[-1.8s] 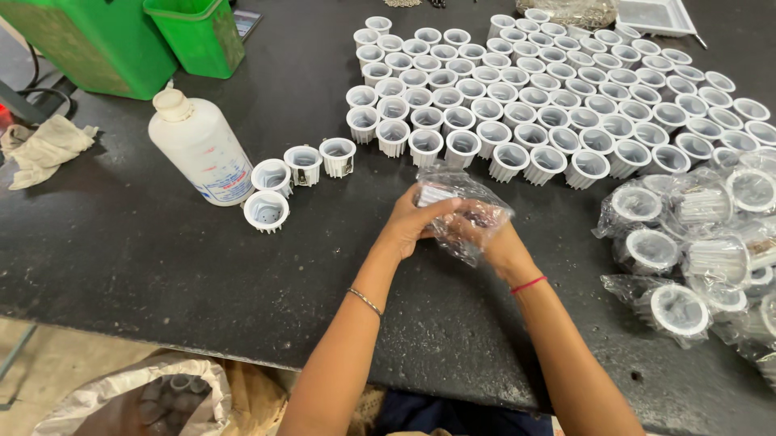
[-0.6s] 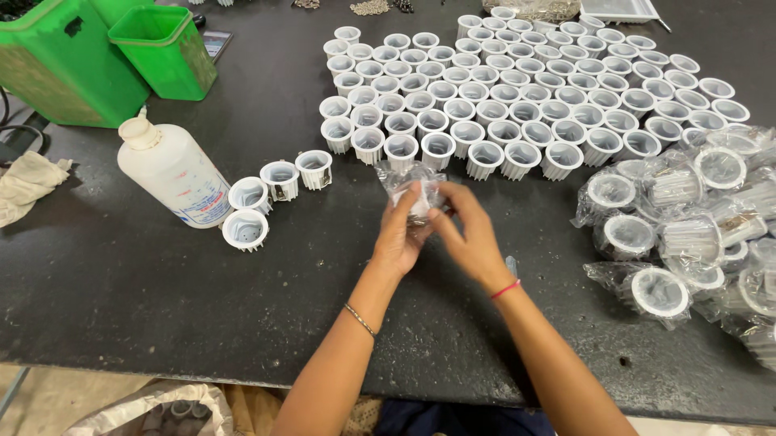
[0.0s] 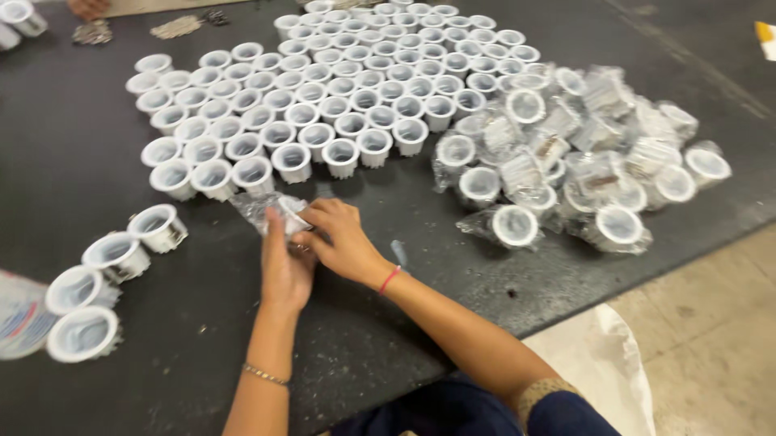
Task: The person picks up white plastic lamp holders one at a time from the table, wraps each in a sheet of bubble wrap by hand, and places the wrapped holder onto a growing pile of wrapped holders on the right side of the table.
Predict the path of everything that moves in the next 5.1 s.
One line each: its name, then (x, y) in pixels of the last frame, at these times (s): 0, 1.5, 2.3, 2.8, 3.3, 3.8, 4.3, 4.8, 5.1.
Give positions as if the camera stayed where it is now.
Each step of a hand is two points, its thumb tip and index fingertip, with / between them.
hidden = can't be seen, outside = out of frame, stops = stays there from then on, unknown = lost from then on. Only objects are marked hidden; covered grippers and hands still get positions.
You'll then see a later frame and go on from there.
clear plastic wrap bag: hidden hidden (597, 371) (393, 240) (304, 221) (324, 233) (321, 231) (368, 204) (362, 198)
left hand: (269, 216)/(295, 208) (267, 228)/(281, 222) (296, 224)/(301, 224) (314, 219)/(338, 209) (248, 206)/(270, 204) (284, 206)/(299, 207) (328, 225)/(336, 219) (383, 237)/(386, 242) (380, 244)/(377, 237)
right hand: (298, 240)/(300, 218) (563, 368)/(557, 366) (610, 387)/(612, 381) (440, 231)/(446, 220) (354, 194)/(343, 192) (341, 211)/(319, 208) (328, 235)/(303, 217) (332, 204)/(334, 186) (329, 215)/(330, 155)

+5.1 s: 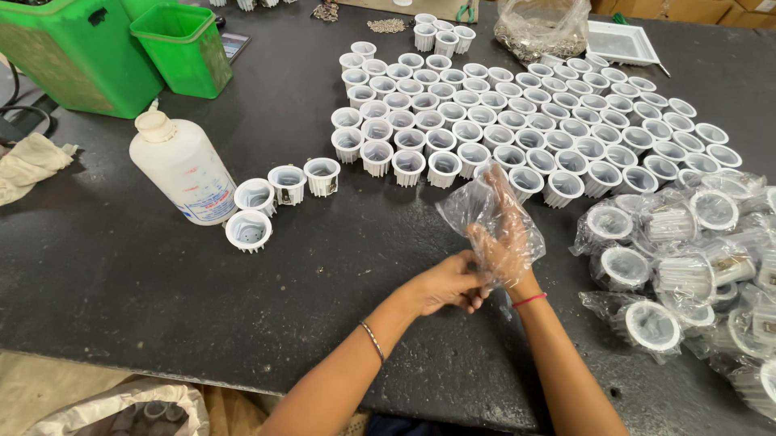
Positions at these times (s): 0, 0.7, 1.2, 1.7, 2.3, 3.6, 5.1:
white plastic lamp holder: (321, 176) (321, 176) (321, 176) (321, 176) (367, 148) (427, 217) (401, 205)
clear plastic wrap bag: (495, 226) (397, 234) (383, 220) (384, 208) (380, 205) (396, 213) (421, 213)
left hand: (488, 275)/(485, 267) (356, 217)/(349, 203) (426, 246)/(430, 225) (427, 227)/(430, 224) (424, 224)/(423, 229) (450, 251)/(464, 214) (421, 214)/(409, 192)
right hand: (467, 229)/(489, 177) (415, 287)/(418, 232) (426, 274)/(427, 243) (382, 181)/(375, 170) (388, 151)/(386, 151) (444, 225)/(438, 224) (429, 230)/(455, 179)

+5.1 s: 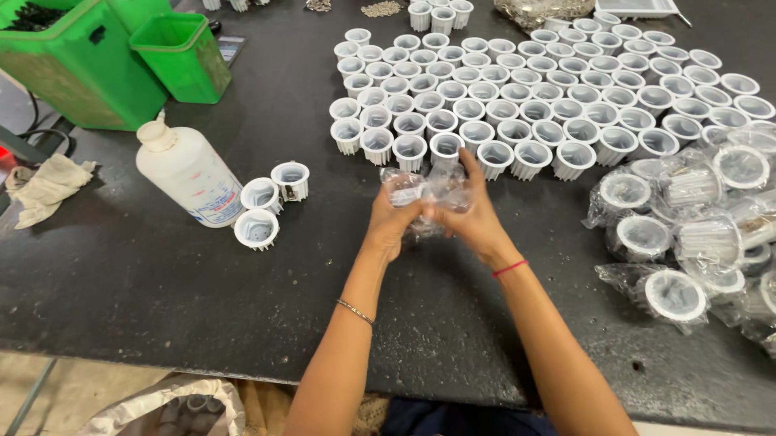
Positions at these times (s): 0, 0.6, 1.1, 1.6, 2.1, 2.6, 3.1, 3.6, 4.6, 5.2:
white plastic lamp holder: (406, 191) (411, 198) (415, 200) (637, 140) hidden hidden hidden hidden hidden hidden
clear plastic wrap bag: (427, 197) (407, 198) (406, 193) (636, 138) hidden hidden hidden hidden hidden hidden
clear plastic wrap bag: hidden hidden hidden hidden hidden hidden hidden hidden (426, 202) (453, 226)
left hand: (427, 199)/(414, 178) (401, 178)/(408, 175) (401, 183)/(416, 185) (380, 173)/(395, 163) (379, 175)/(392, 166) (432, 207)/(431, 200) (439, 213)/(439, 206) (438, 216)/(438, 210) (414, 196)/(419, 180) (450, 208)/(443, 197)
right hand: (435, 214)/(459, 160) (424, 212)/(425, 187) (413, 222)/(422, 207) (634, 140)/(645, 154) outside outside outside (587, 428)/(611, 420) (449, 200)/(446, 181) (468, 215)/(463, 205)

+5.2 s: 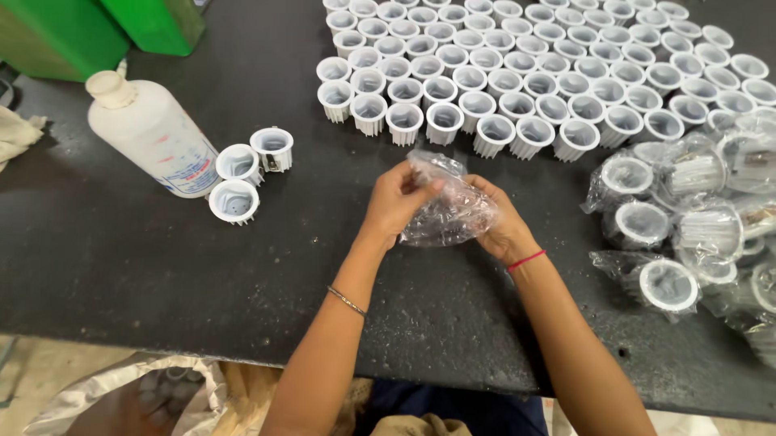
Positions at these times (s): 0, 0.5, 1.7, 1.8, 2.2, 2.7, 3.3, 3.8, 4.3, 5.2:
white plastic lamp holder: (234, 202) (234, 202) (234, 202) (234, 202) (234, 202) (234, 202) (234, 202) (262, 189) (450, 180) (410, 191)
clear plastic wrap bag: (444, 203) (432, 185) (467, 174) (478, 170) (421, 192) (397, 192) (426, 163) (427, 159) (367, 172) (404, 181)
left hand: (442, 184)/(435, 172) (410, 165)/(391, 146) (415, 186)/(404, 154) (396, 183)/(388, 154) (387, 165)/(380, 163) (416, 188)/(399, 150) (444, 181)/(440, 161) (446, 183)/(440, 162) (413, 185)/(428, 156) (451, 221)/(467, 188)
right hand: (460, 192)/(455, 182) (489, 164)/(487, 160) (446, 199)/(481, 138) (449, 197)/(488, 130) (422, 238)/(422, 176) (421, 239)/(428, 178) (339, 214)/(315, 204) (304, 189)/(296, 182) (479, 170)/(467, 154) (443, 208)/(434, 201)

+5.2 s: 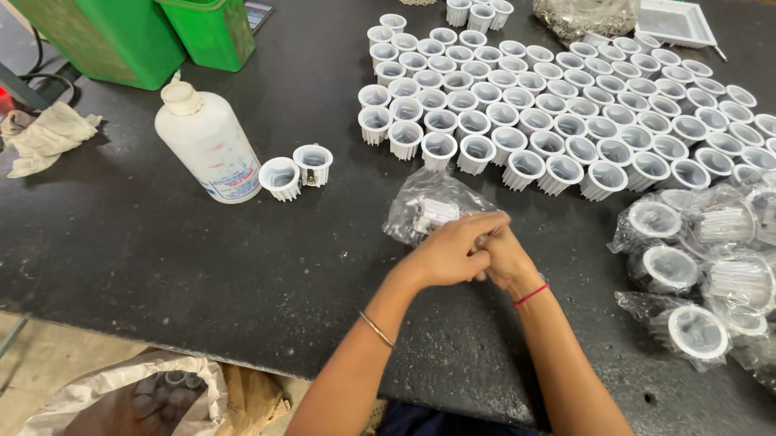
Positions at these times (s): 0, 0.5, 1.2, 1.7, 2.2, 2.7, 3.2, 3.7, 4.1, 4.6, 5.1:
white plastic lamp holder: (436, 217) (447, 207) (400, 177) (451, 201) (445, 196) (464, 199) outside hidden hidden hidden hidden
clear plastic wrap bag: (433, 207) (459, 211) (421, 174) (460, 204) (443, 189) (454, 191) outside hidden hidden hidden hidden
left hand: (480, 251)/(498, 219) (432, 184)/(431, 190) (414, 173)/(406, 161) (469, 212)/(457, 187) (437, 185)/(443, 179) (437, 186)/(460, 189) (430, 178)/(444, 173) (438, 185)/(447, 182) (464, 227)/(458, 215) (476, 242)/(472, 224) (476, 245)/(474, 227)
right hand: (467, 236)/(459, 229) (461, 223)/(457, 213) (446, 232)/(500, 164) (484, 202)/(487, 198) (437, 230)/(451, 194) (455, 223)/(464, 206) outside outside outside outside outside

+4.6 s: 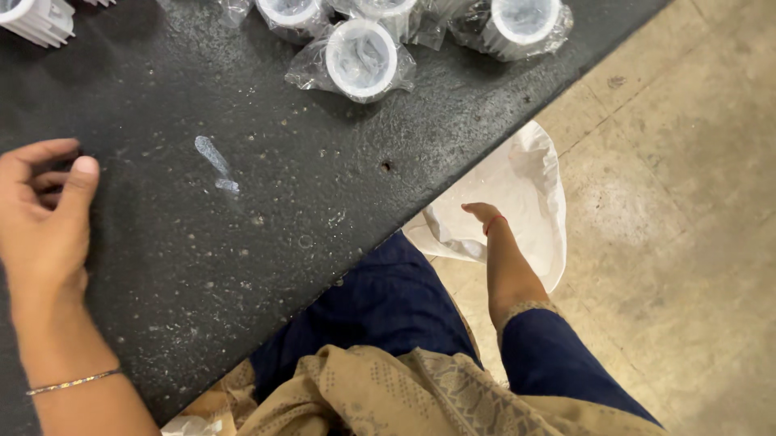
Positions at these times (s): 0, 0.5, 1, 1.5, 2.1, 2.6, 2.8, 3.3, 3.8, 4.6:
clear plastic wrap bag: hidden (576, 194) (55, 94) (35, 139) (23, 103) (16, 150) outside outside outside outside
left hand: (95, 164)/(66, 144) (114, 161)/(87, 140) outside/(11, 111) outside (1, 138)/outside outside outside (13, 165)/outside (63, 114)/(59, 109) (4, 173)/outside
right hand: (450, 197)/(460, 203) (579, 175)/(567, 163) (71, 48)/(61, 28) (74, 91)/(47, 66) (64, 184)/outside (94, 160)/(58, 142) (74, 171)/(9, 105) (77, 129)/(18, 104) outside outside

